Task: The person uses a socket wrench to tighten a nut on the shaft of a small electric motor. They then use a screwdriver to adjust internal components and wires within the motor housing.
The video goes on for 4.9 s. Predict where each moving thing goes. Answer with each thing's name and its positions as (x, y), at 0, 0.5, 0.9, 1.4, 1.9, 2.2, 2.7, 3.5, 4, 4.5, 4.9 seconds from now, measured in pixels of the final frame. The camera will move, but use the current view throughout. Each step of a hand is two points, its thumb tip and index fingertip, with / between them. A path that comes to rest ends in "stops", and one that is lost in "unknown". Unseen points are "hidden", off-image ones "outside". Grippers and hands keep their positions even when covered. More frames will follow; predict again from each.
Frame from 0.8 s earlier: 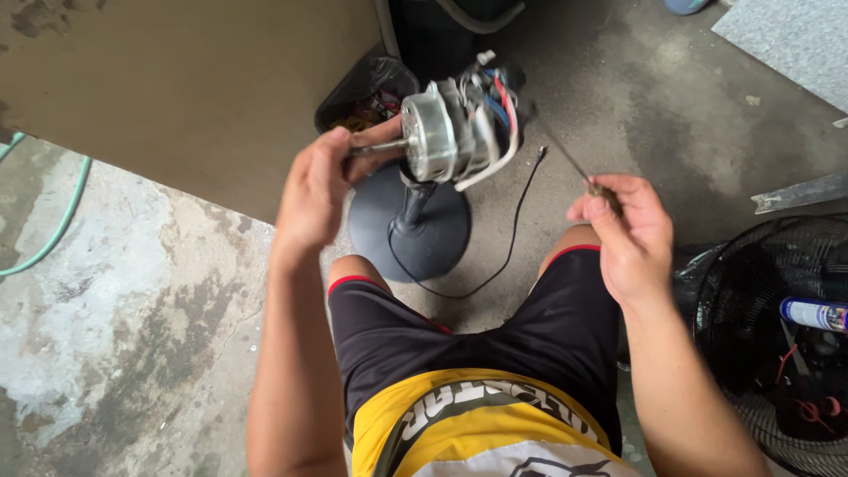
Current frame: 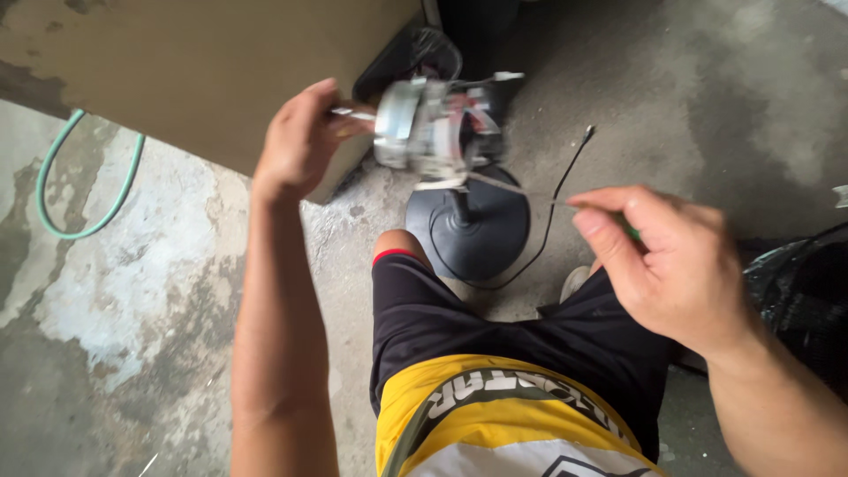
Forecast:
long green-handled screwdriver: (563, 203) (584, 214) (566, 208) (556, 215) (545, 215) (532, 208) (514, 201) (515, 200) (521, 202) (529, 234) (620, 149)
left hand: (316, 84)/(341, 101) (416, 176)/(348, 116) (475, 201)/(365, 101) (473, 201)/(372, 109) (482, 207)/(381, 101) (482, 204)/(383, 106) (480, 205)/(383, 107) (478, 203)/(381, 100) (475, 206)/(380, 95) (385, 175)/(371, 96) (382, 106)/(297, 70)
right hand: (598, 212)/(594, 204) (614, 221)/(613, 214) (603, 212)/(600, 208) (594, 215)/(582, 225) (591, 221)/(556, 240) (571, 216)/(533, 229) (553, 222)/(527, 203) (561, 208)/(530, 189) (549, 221)/(530, 201) (561, 256)/(546, 240) (633, 198)/(613, 180)

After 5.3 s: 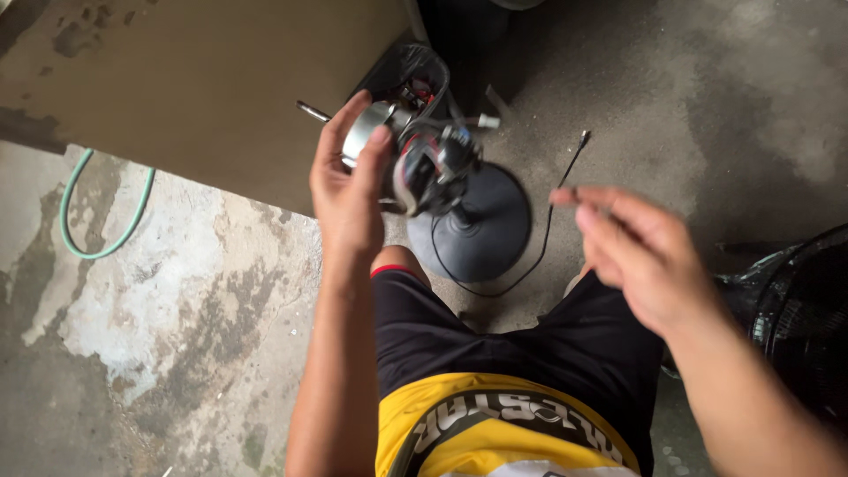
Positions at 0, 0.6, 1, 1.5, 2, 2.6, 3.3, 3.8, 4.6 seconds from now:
electric fan motor: (411, 159) (452, 201) (466, 215) (450, 218) (461, 220) (481, 222) (489, 227) (492, 236) (495, 234)
long green-handled screwdriver: (550, 188) (522, 286) (522, 304) (516, 312) (527, 314) (561, 316) (574, 326) (564, 319) (580, 307)
left hand: (382, 131)/(363, 95) (433, 173)/(433, 135) (452, 220)/(448, 137) (437, 199)/(425, 142) (448, 199)/(438, 140) (461, 198)/(458, 147) (469, 201)/(467, 155) (466, 206)/(465, 164) (470, 205)/(467, 164)
right hand: (586, 218)/(558, 202) (548, 331)/(536, 292) (540, 353)/(532, 310) (545, 343)/(510, 324) (562, 350)/(525, 346) (597, 353)/(554, 346) (611, 363)/(568, 360) (575, 360)/(557, 338) (604, 342)/(608, 319)

